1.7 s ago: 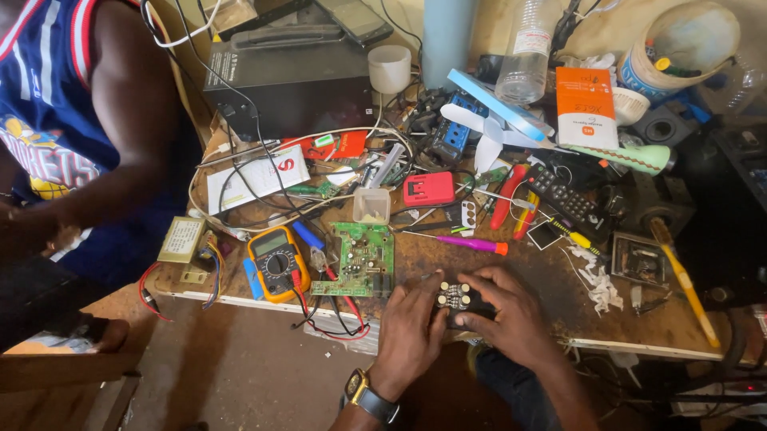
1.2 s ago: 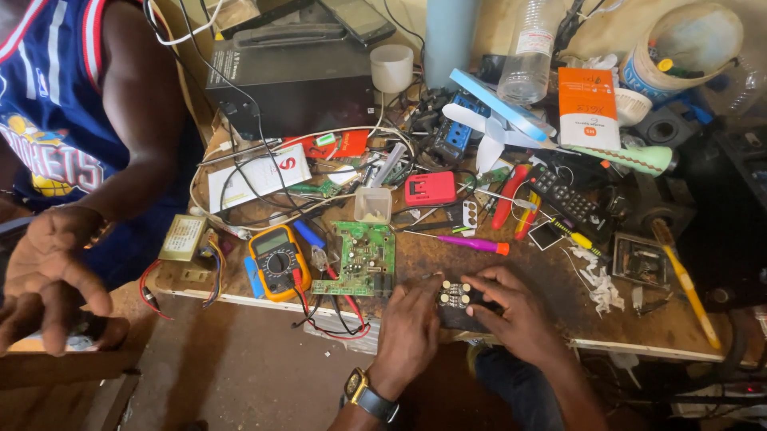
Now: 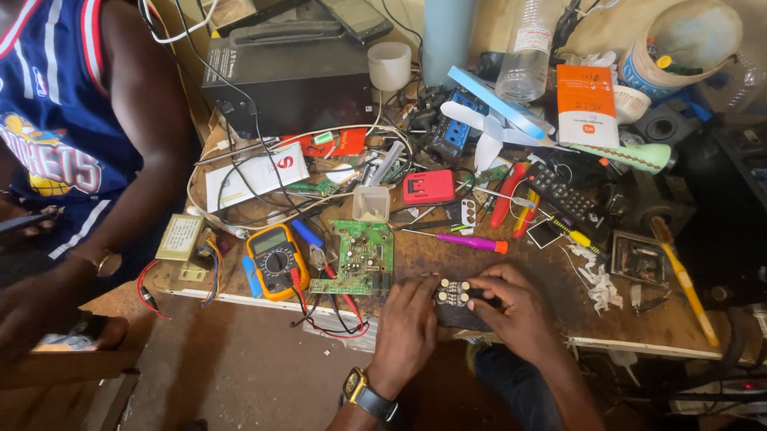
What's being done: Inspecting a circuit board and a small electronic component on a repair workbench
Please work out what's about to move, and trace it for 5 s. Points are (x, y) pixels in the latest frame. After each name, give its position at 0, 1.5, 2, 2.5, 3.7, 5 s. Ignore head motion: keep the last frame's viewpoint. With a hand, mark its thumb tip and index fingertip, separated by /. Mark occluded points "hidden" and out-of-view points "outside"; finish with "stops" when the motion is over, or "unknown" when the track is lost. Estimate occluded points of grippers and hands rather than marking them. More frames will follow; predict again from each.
left hand: (423, 311)/(436, 277) (429, 305)/(435, 281) (427, 305)/(453, 278) (429, 306)/(453, 278) (445, 306)/(439, 288) (443, 304)/(437, 300)
right hand: (471, 304)/(467, 286) (473, 298)/(467, 282) (473, 290)/(454, 274) (472, 288)/(454, 279) (467, 307)/(470, 303) (465, 305)/(469, 298)

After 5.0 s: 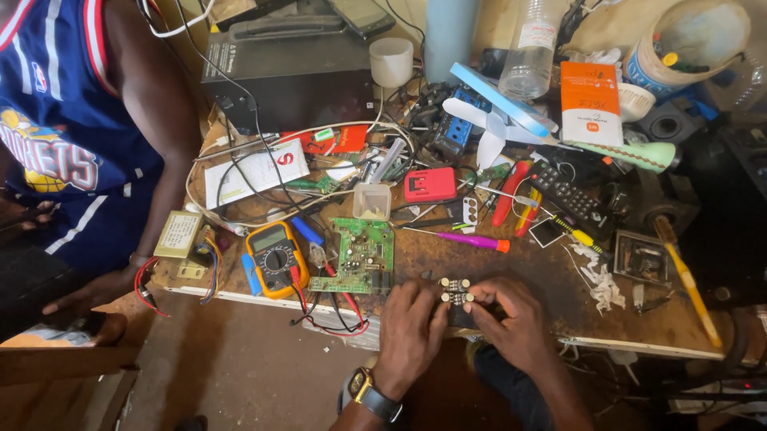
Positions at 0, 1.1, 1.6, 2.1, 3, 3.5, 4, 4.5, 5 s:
left hand: (446, 304)/(440, 300) (442, 300)/(439, 298) (443, 298)/(440, 294) (443, 299)/(440, 299) (444, 301)/(439, 274) stops
right hand: (469, 304)/(472, 297) (469, 304)/(471, 296) (467, 304)/(469, 294) (468, 304)/(470, 294) (474, 311)/(468, 268) (468, 306)/(465, 273) stops

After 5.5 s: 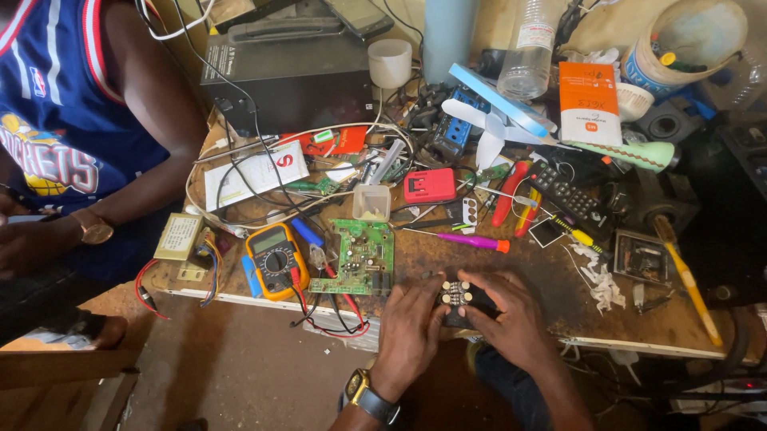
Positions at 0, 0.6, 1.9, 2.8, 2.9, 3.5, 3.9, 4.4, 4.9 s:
right hand: (462, 309)/(461, 273) (464, 309)/(461, 272) (456, 309)/(457, 273) (456, 311)/(450, 282) (456, 309)/(449, 283) (454, 311)/(452, 286) (453, 308)/(451, 282) (461, 303)/(458, 276) (462, 288)/(464, 264)

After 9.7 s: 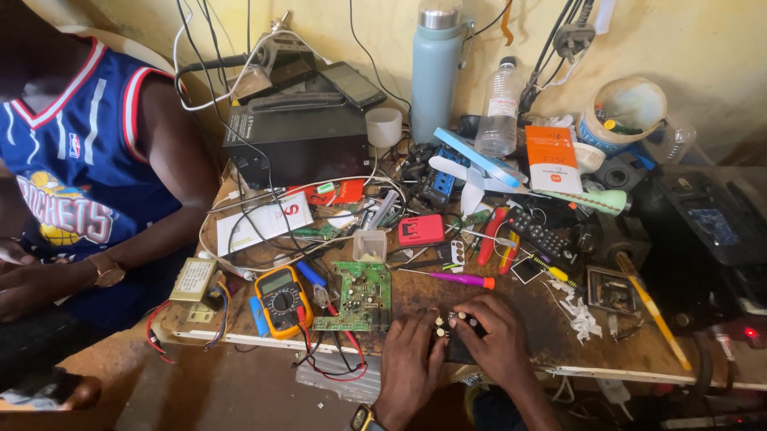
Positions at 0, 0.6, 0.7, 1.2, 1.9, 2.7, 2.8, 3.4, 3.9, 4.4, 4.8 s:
bunch of small metal potentiometers: (451, 322) (452, 319) (457, 321) (454, 322) (460, 317) (472, 337) (471, 336) (468, 337) (469, 343) (502, 319) (501, 298)
left hand: (442, 337)/(435, 310) (442, 339)/(451, 313) (444, 338)/(446, 309) (445, 339)/(443, 310) (444, 342)/(450, 319) (458, 348)/(459, 330) (457, 350)/(460, 330) stops
right hand: (453, 318)/(454, 310) (461, 314)/(464, 306) (459, 316)/(463, 307) (458, 319)/(459, 306) (471, 310)/(474, 297) (503, 305)/(471, 306) (508, 306)/(470, 307) (488, 318)/(460, 309) (480, 327)/(458, 319) (522, 289)/(489, 299) (505, 287)/(503, 280)

